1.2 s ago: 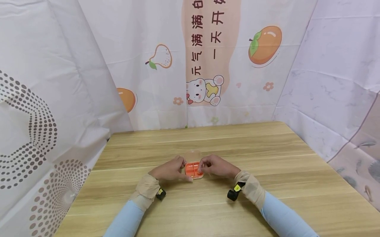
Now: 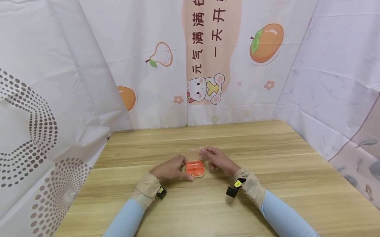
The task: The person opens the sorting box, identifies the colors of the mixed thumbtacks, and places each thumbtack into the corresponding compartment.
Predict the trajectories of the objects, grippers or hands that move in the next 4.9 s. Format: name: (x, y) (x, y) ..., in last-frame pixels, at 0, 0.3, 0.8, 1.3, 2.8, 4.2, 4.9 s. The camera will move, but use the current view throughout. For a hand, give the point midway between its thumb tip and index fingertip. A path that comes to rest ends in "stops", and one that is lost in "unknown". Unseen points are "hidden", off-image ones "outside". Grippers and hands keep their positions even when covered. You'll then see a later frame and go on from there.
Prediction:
clear hinged lid of orange sorting box: (194, 155) (193, 155) (193, 156) (193, 157) (194, 164) (194, 166) (194, 168)
right hand: (205, 152) (204, 154) (205, 155) (204, 157) (204, 163) (204, 168) (204, 171)

